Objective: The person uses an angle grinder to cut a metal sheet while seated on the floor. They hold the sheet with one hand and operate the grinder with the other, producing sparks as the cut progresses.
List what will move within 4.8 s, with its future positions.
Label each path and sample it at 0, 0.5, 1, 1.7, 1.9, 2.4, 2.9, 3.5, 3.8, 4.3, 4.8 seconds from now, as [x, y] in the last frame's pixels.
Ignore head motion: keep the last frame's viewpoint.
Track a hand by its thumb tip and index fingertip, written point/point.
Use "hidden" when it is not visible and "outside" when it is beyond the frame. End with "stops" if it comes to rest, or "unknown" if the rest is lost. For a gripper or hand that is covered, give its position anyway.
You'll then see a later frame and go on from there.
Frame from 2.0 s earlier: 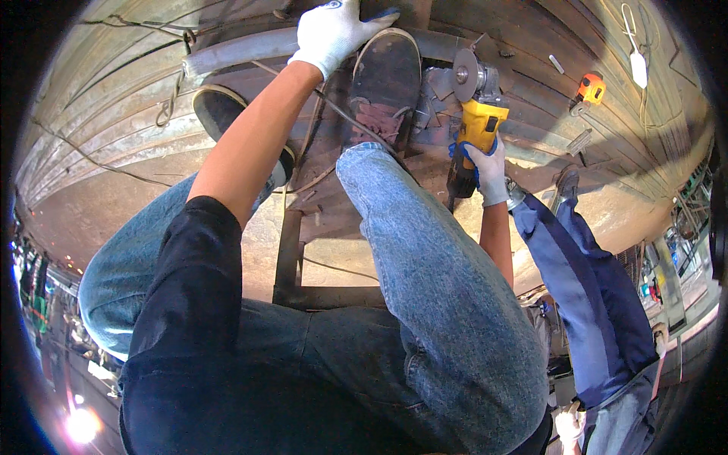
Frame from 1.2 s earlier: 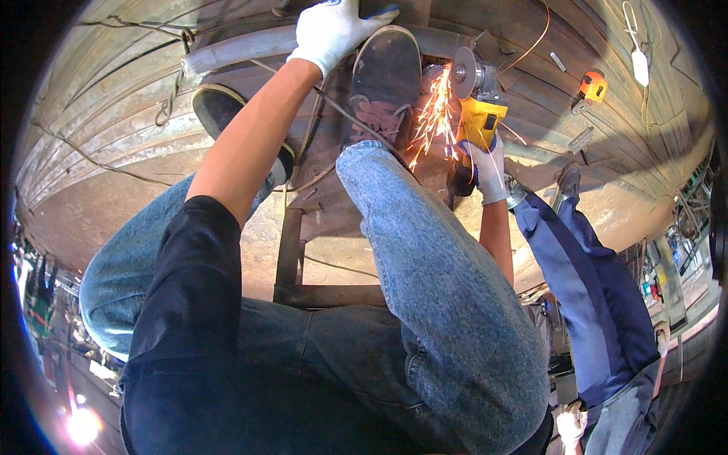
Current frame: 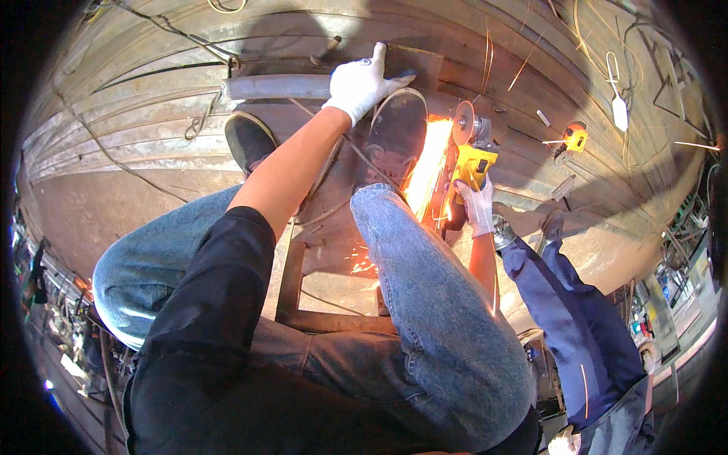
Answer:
yellow angle grinder: [471, 166] [473, 165] [474, 168] [473, 167] [473, 165] [473, 167] [472, 164] [476, 158] [477, 155] [477, 150] [480, 146]
right hand: [454, 182]/[462, 167] [454, 184]/[463, 169] [456, 185]/[466, 170] [455, 184]/[466, 170] [455, 183]/[465, 169] [456, 183]/[467, 170] [456, 180]/[468, 168] [455, 175]/[465, 161] [457, 172]/[464, 158] [458, 168]/[466, 155] [461, 162]/[471, 148]

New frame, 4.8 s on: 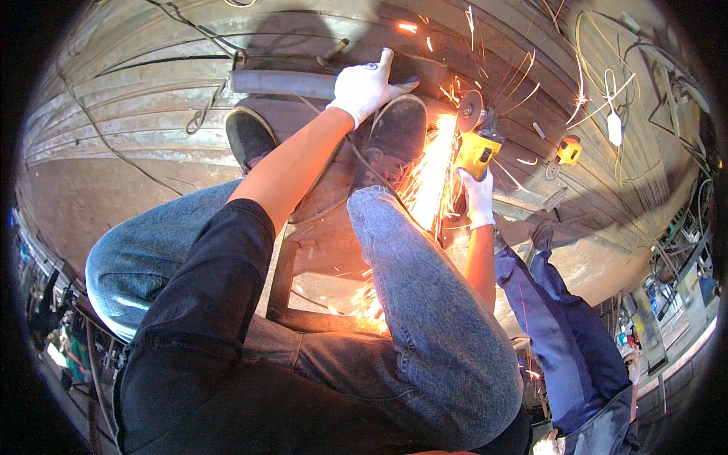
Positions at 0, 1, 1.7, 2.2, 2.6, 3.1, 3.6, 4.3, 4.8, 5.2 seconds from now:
yellow angle grinder: [475, 155] [475, 153] [473, 158] [470, 168] [469, 170] [468, 173] [468, 174] [470, 178] [475, 192] [470, 189]
left hand: [416, 89]/[383, 51] [415, 90]/[383, 50] [416, 88]/[383, 49] [416, 89]/[382, 50] [416, 89]/[382, 51] [415, 90]/[382, 51] [415, 89]/[382, 50] [414, 90]/[384, 49] [378, 72]/[362, 57] [379, 76]/[365, 78]
right hand: [456, 170]/[466, 156] [456, 169]/[466, 156] [457, 173]/[465, 160] [451, 183]/[460, 168] [450, 185]/[458, 172] [451, 188]/[460, 176] [454, 187]/[461, 176] [456, 192]/[463, 176] [460, 207]/[464, 191] [454, 205]/[460, 189]

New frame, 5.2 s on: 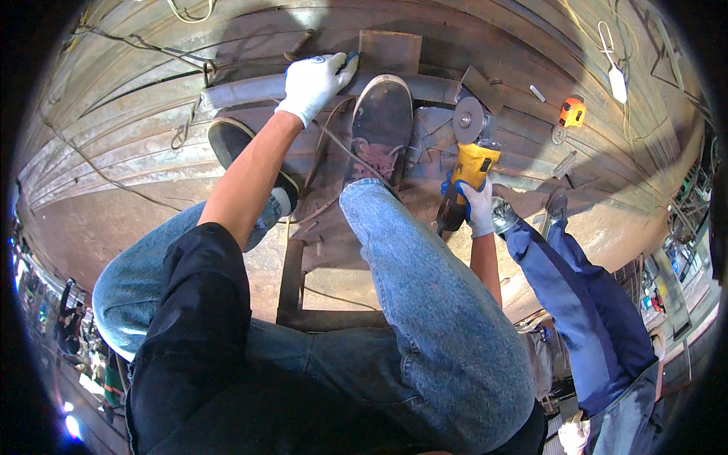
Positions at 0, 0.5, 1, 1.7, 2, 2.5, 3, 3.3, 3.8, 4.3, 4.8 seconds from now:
yellow angle grinder: [472, 165] [467, 162] [466, 161] [466, 159] [466, 156] [468, 149] [469, 144] [469, 141] [470, 139] [469, 142] [468, 147]
left hand: [353, 61]/[340, 65] [355, 59]/[343, 58] [364, 59]/[349, 56] stops
right hand: [457, 184]/[462, 165] [452, 182]/[457, 163] [451, 180]/[456, 161] [452, 180]/[456, 160] [450, 176]/[458, 160] [449, 168]/[458, 150] [450, 162]/[459, 146] [450, 160]/[459, 144] [453, 159]/[462, 143] [453, 161]/[458, 149] [453, 165]/[460, 150]

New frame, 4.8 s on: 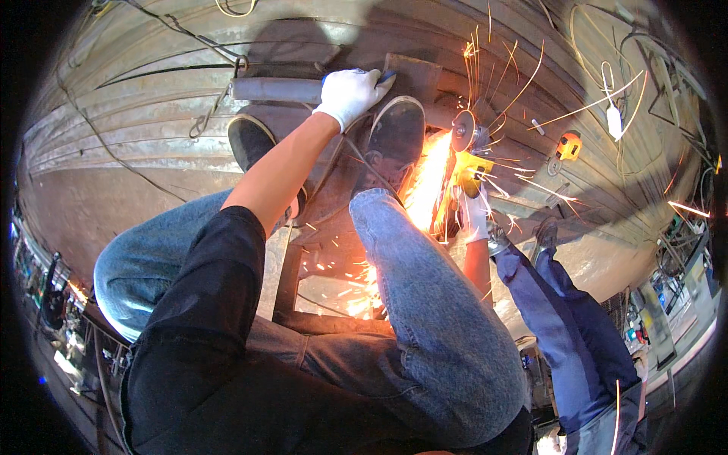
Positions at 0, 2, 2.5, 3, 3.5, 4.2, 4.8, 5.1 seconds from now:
yellow angle grinder: [470, 172] [471, 169] [470, 171] [468, 173] [468, 174] [474, 192] [466, 179] [467, 179]
right hand: [454, 187]/[462, 174] [454, 183]/[462, 170] [450, 188]/[458, 174] [453, 188]/[462, 175] [450, 189]/[459, 175] [456, 206]/[462, 192] [451, 196]/[455, 180] [452, 194]/[457, 179]

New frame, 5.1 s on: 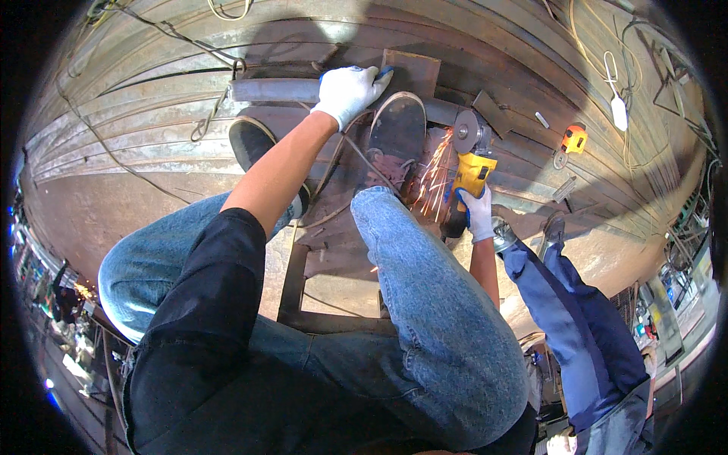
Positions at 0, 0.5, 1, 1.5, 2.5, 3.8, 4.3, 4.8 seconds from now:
yellow angle grinder: [471, 174] [471, 169] [471, 167] [474, 164] stops

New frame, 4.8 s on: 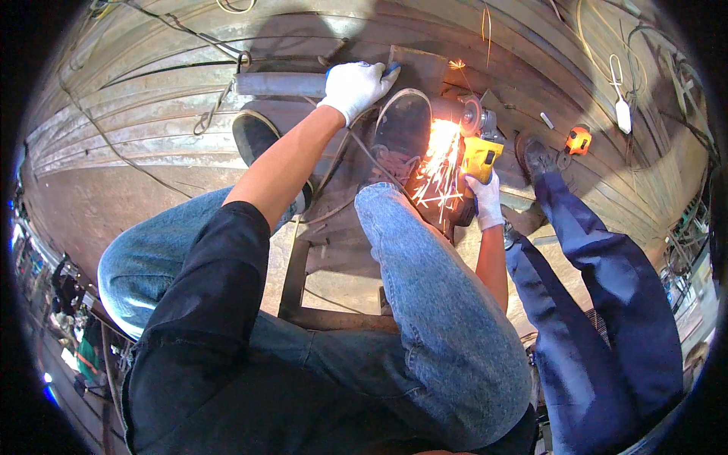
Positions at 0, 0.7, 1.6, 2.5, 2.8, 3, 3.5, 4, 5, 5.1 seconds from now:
yellow angle grinder: [478, 158] [478, 157] [500, 191] [483, 185] [471, 180] [469, 174] [467, 167] [470, 166] stops
long gray metal strip: [356, 88] [354, 87] [318, 4] [356, 73] [348, 85] stops
left hand: [396, 73]/[376, 79] [397, 75]/[380, 75] outside [293, 52]/[310, 52] [287, 68]/[299, 64] [288, 70]/[299, 70] [289, 72]/[300, 72] [294, 73]/[298, 72] stops
right hand: [464, 178]/[471, 161] [464, 177]/[472, 161] [485, 204]/[490, 190] [466, 200]/[472, 186] [454, 197]/[462, 181] [451, 190]/[460, 174] [452, 185]/[457, 168] [455, 185]/[461, 168] stops

